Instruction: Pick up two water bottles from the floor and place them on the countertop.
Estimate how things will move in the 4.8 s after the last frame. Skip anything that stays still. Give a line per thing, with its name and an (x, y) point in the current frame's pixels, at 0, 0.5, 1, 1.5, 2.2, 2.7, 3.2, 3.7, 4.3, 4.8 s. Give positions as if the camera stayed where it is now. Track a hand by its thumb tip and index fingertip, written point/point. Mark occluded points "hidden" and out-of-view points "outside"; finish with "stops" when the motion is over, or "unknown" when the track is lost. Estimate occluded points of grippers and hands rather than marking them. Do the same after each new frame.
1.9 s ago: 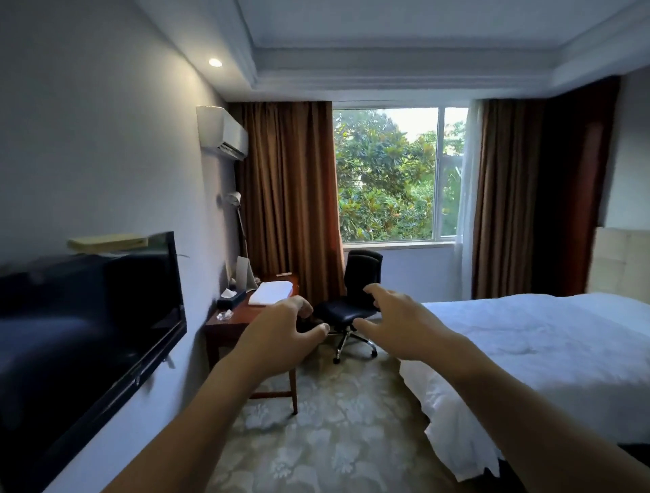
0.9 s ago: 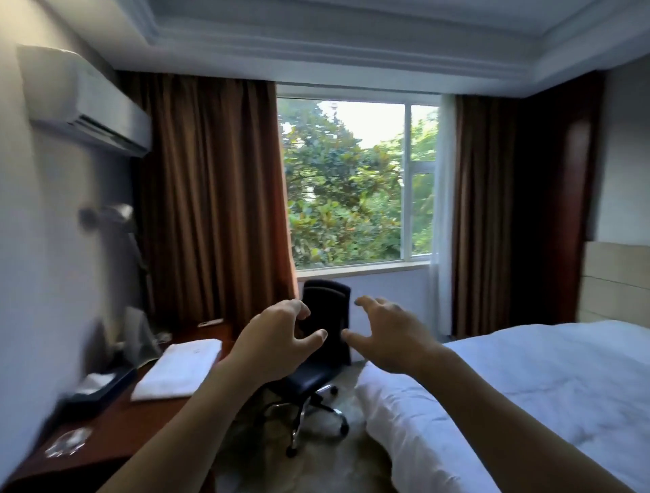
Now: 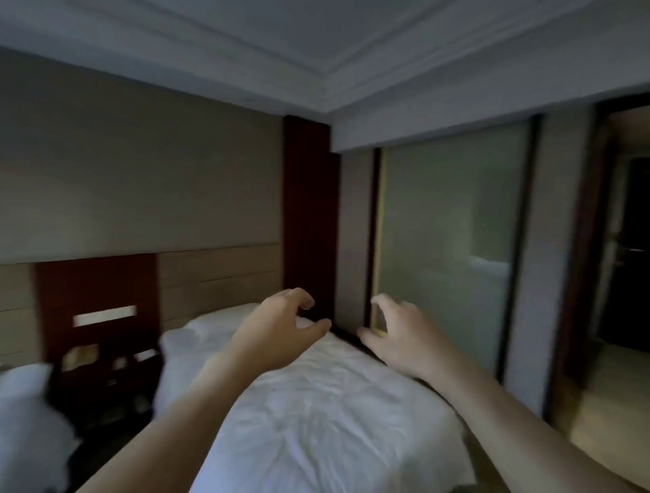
left hand: (346, 319)/(331, 298) (508, 320)/(496, 303) (600, 310)/(592, 299) outside outside outside outside outside outside outside
right hand: (370, 327)/(382, 304) (540, 327)/(555, 311) (637, 325)/outside outside outside outside outside outside outside outside

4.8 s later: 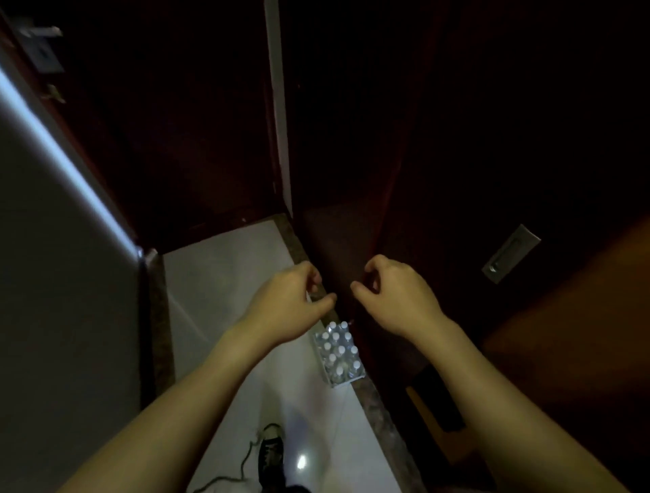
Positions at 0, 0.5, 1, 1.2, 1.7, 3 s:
clear water bottle with white cap: hidden hidden (338, 369) (340, 373) (344, 333) hidden
clear water bottle with white cap: hidden hidden (354, 364) (356, 368) (367, 333) hidden
left hand: (336, 286)/(322, 277) (344, 310)/(337, 295) (338, 387)/(340, 364) (344, 378)/(345, 367) (352, 343)/(348, 329) unknown
right hand: (350, 278)/(363, 265) (344, 288)/(350, 284) (344, 369)/(353, 360) (347, 374)/(352, 365) (358, 334)/(364, 332) unknown

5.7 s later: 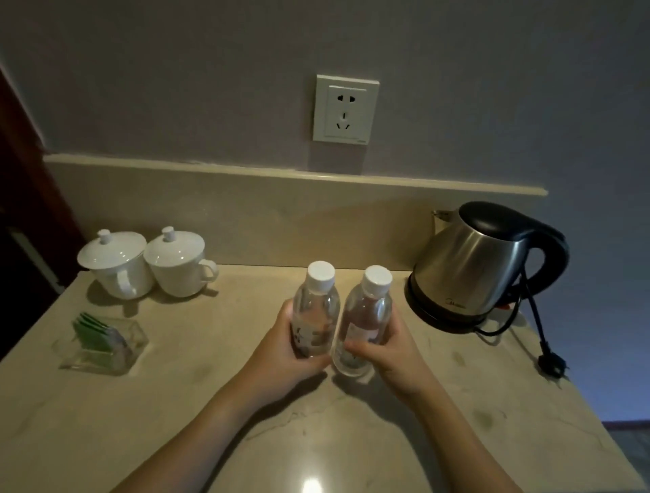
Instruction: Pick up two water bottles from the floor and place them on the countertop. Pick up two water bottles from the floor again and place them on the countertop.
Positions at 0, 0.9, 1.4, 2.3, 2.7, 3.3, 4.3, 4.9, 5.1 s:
clear water bottle with white cap: (315, 313) (307, 238) (306, 238) hidden hidden hidden hidden hidden hidden
clear water bottle with white cap: (363, 323) (340, 245) (340, 242) hidden hidden hidden hidden hidden hidden
left hand: (338, 363)/(322, 304) (328, 277)/(303, 254) (328, 276)/(296, 261) unknown
right hand: (343, 351)/(352, 305) (325, 274)/(340, 250) (323, 274)/(348, 245) unknown

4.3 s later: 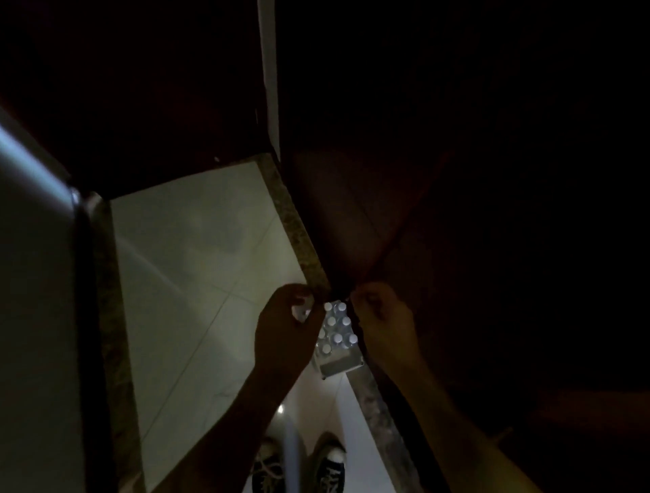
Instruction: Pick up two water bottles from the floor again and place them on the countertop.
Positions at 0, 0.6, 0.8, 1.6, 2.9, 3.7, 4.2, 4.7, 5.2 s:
clear water bottle with white cap: (325, 352) (325, 352) (323, 351) (376, 68) hidden hidden hidden hidden hidden
clear water bottle with white cap: (337, 342) (340, 336) (341, 336) outside hidden hidden hidden hidden hidden
left hand: (319, 304)/(311, 292) (329, 359)/(320, 342) (332, 356)/(323, 347) (389, 97)/(376, 29) unknown
right hand: (353, 302)/(351, 300) (330, 333)/(338, 327) (328, 336)/(337, 328) outside unknown

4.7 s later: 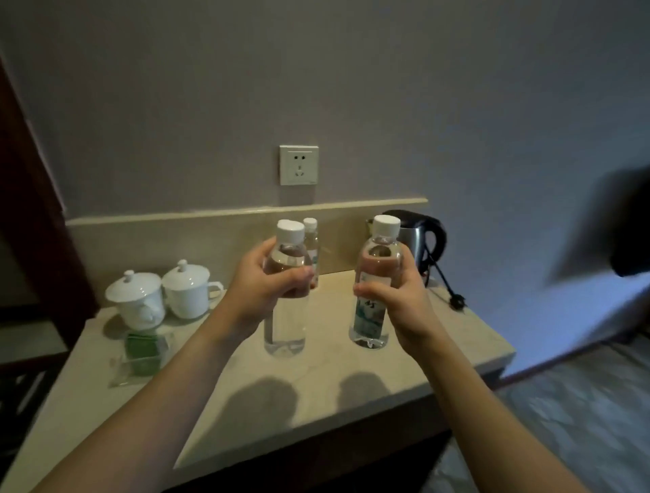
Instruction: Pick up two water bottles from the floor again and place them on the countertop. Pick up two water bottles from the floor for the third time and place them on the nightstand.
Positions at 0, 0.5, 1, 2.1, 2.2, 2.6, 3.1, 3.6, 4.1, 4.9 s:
clear water bottle with white cap: (287, 290) (298, 298) (291, 305) (255, 259) (256, 260) stops
clear water bottle with white cap: (376, 284) (352, 284) (344, 296) (330, 254) stops
left hand: (313, 274)/(307, 254) (317, 288)/(305, 268) (311, 331)/(294, 308) (280, 280)/(256, 266) (281, 279)/(257, 267) (286, 284)/(252, 271) (76, 303)/(60, 294) unknown
right hand: (357, 294)/(370, 249) (339, 287)/(348, 255) (336, 320)/(333, 286) (325, 271)/(331, 256) (324, 271)/(330, 256) (322, 279)/(340, 255) (224, 268)/(232, 250) unknown

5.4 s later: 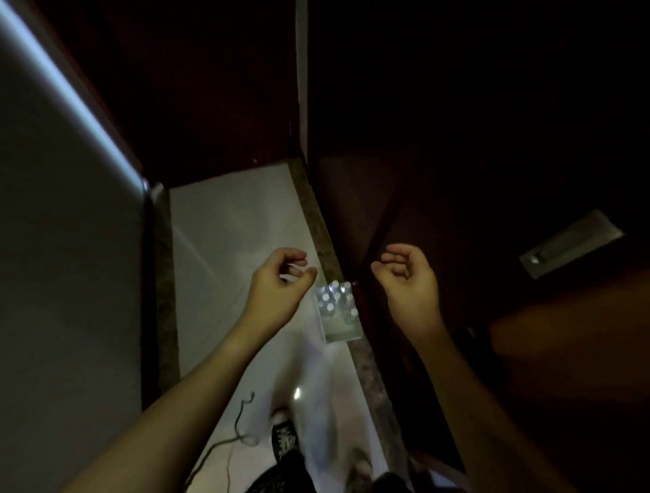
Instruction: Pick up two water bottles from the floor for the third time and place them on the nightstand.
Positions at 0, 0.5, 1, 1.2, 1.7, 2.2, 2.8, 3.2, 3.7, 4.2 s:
clear water bottle with white cap: (329, 309) (329, 309) (327, 309) (327, 293) (374, 37) hidden hidden hidden hidden hidden
clear water bottle with white cap: (351, 315) (351, 315) (353, 314) (357, 296) (449, 44) hidden hidden hidden hidden hidden
left hand: (311, 270)/(307, 257) (326, 316)/(316, 305) (335, 314)/(325, 309) (336, 302)/(328, 292) (400, 43)/(398, 4) unknown
right hand: (373, 268)/(385, 252) (346, 318)/(354, 309) (341, 316)/(350, 310) (344, 301)/(352, 291) (425, 43)/(452, 13) unknown

